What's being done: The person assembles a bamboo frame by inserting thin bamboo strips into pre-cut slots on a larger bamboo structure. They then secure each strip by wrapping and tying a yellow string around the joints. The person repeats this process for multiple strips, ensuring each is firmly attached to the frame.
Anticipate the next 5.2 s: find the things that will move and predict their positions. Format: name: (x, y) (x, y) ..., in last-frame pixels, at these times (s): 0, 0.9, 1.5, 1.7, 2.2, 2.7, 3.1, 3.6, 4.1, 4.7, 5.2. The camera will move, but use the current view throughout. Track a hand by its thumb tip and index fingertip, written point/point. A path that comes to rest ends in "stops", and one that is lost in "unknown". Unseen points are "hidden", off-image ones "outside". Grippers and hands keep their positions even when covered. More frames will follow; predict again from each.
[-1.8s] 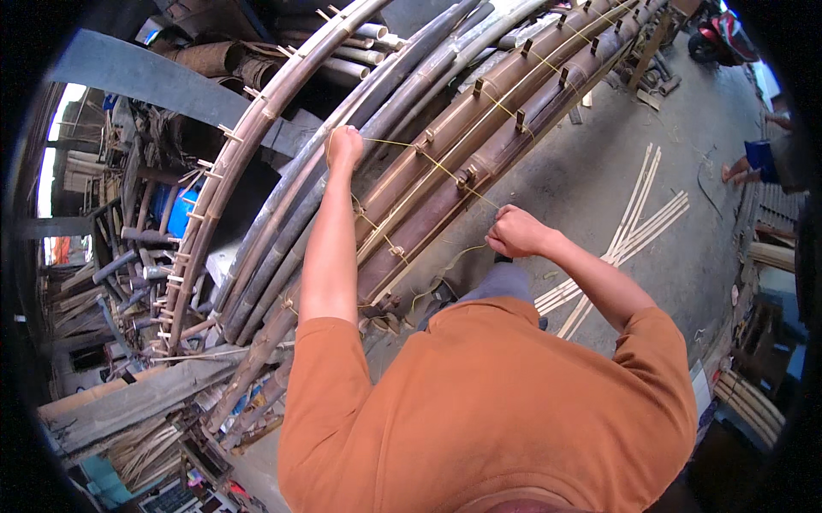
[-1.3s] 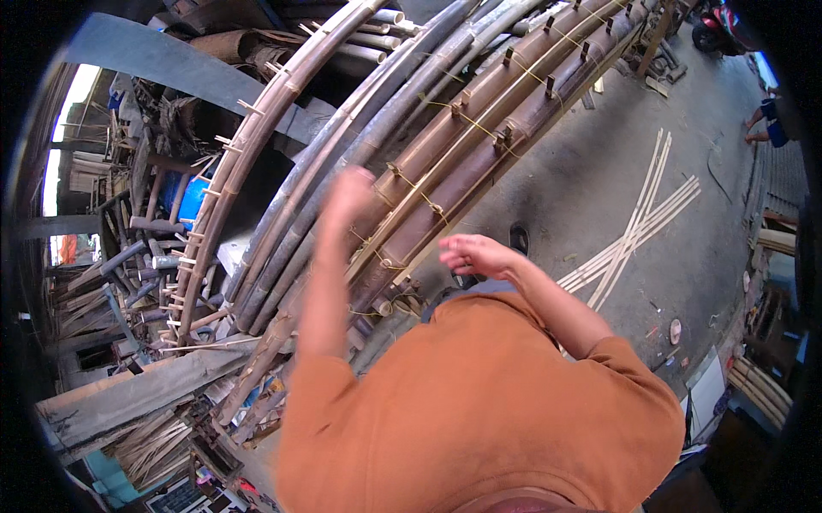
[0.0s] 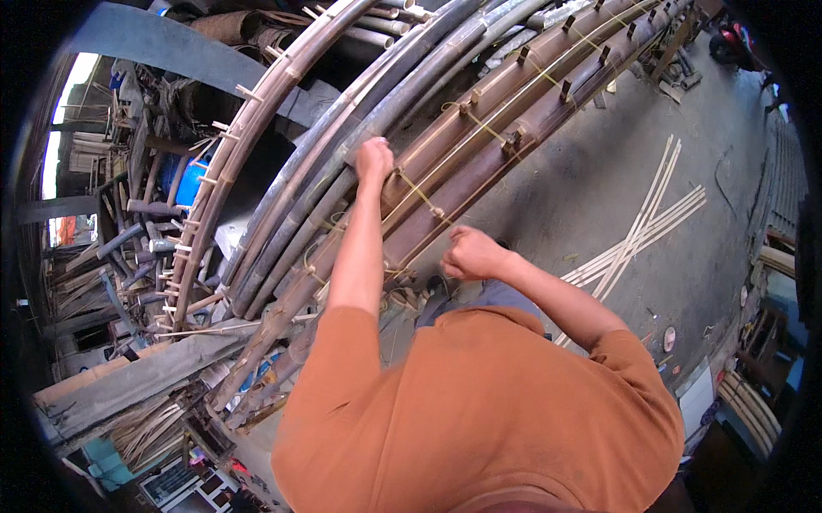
yellow string: hidden (352, 231) (368, 234) (375, 232) (377, 235) (377, 235) (377, 235) (377, 235) (377, 235) hidden hidden
yellow string: hidden (347, 297) (347, 297) (347, 297) (325, 271) (269, 248) (301, 267) (350, 313) (341, 281) (381, 235) hidden
left hand: (382, 137)/(381, 141) (373, 227)/(374, 219) (330, 165)/(337, 164) (335, 176)/(335, 173) (345, 267)/(341, 265) (336, 263)/(340, 257) (337, 268)/(346, 265) (333, 271)/(340, 274) (312, 205)/(316, 205) (361, 171)/(359, 162) (590, 176)/(584, 159)
right hand: (449, 266)/(461, 262) (324, 207)/(347, 204) (397, 298)/(416, 295) (382, 309)/(391, 302) (282, 296)/(296, 298) (269, 276)/(286, 271) (303, 353)/(293, 344) (388, 353)/(404, 359) (393, 337)/(402, 338) (520, 316)/(516, 327) (596, 302)/(589, 306)

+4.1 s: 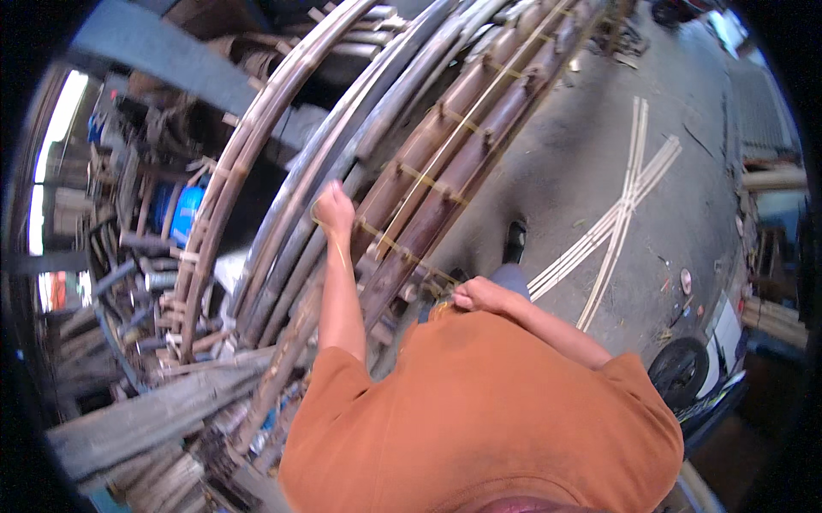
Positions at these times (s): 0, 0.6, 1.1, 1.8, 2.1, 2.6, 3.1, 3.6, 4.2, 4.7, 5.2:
long thin bamboo strip: (616, 215) (616, 215) (616, 215) (616, 215) (616, 215) (622, 201) (678, 147) (700, 31) outside outside outside
yellow string: (392, 244) (421, 189) hidden hidden hidden hidden hidden hidden hidden hidden hidden
left hand: (337, 185)/(339, 189) (391, 126)/(383, 125) (580, 86)/(569, 79) (636, 152)/(629, 151) (612, 160)/(601, 162) (611, 165)/(604, 158) (613, 171)/(600, 169) (655, 78)/(647, 71) (531, 28)/(526, 50) (526, 0)/(517, 8) outside
right hand: (457, 301)/(465, 303) (558, 258)/(560, 269) (616, 225)/(611, 234) (614, 247)/(607, 255) (619, 205)/(614, 211) (613, 213)/(615, 216) (671, 166)/(672, 168) (689, 40)/(686, 37) outside/(555, 2) (622, 43)/(618, 49) (649, 28)/(646, 30)

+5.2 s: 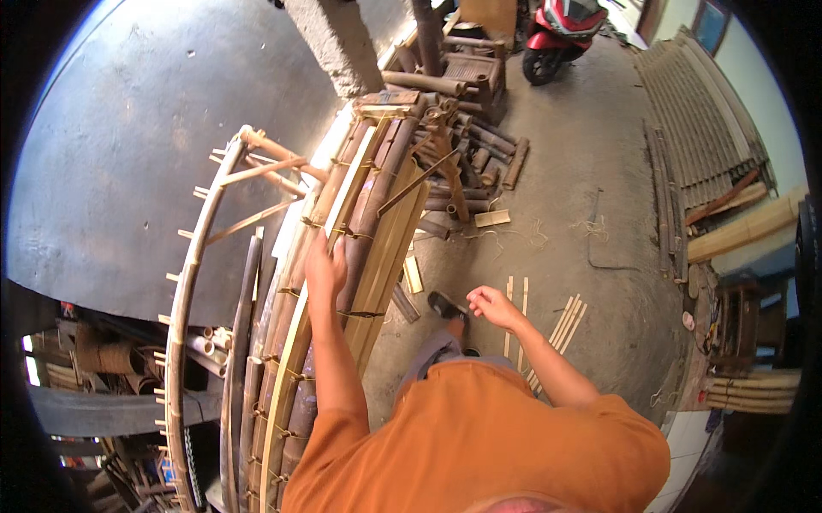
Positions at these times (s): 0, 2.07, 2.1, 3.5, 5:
long thin bamboo strip: (306, 301) (348, 108) stops
yellow string: hidden (382, 144) (382, 144) (385, 131) (378, 117)
left hand: (338, 240)/(324, 231) (321, 174)/(321, 183) (323, 176)/(321, 184) (343, 109)/(351, 112) (327, 232)/(330, 236)
right hand: (472, 298)/(468, 300) (406, 186)/(419, 186) (407, 182)/(418, 184) (418, 143)/(432, 146) (375, 269)/(390, 270)

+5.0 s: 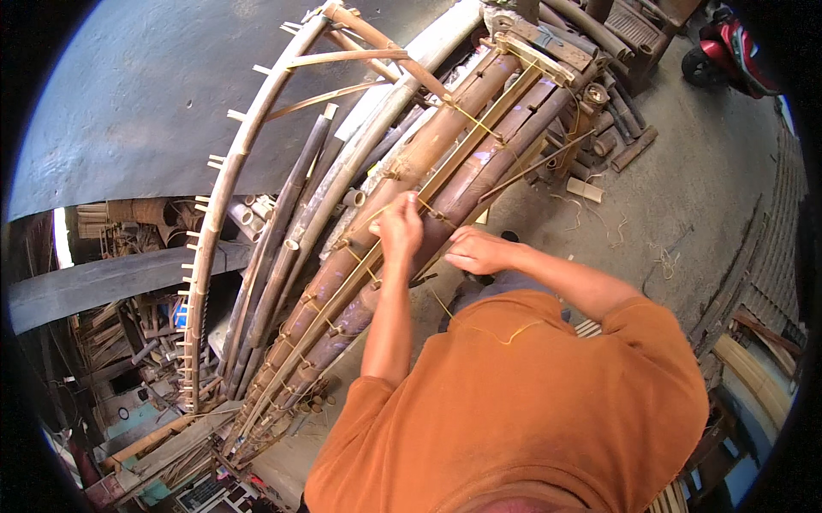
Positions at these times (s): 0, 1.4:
yellow string: (434, 215) (418, 185)
left hand: (408, 193)/(411, 192) (364, 260)/(365, 255)
right hand: (450, 264)/(465, 265) (368, 323)/(387, 321)

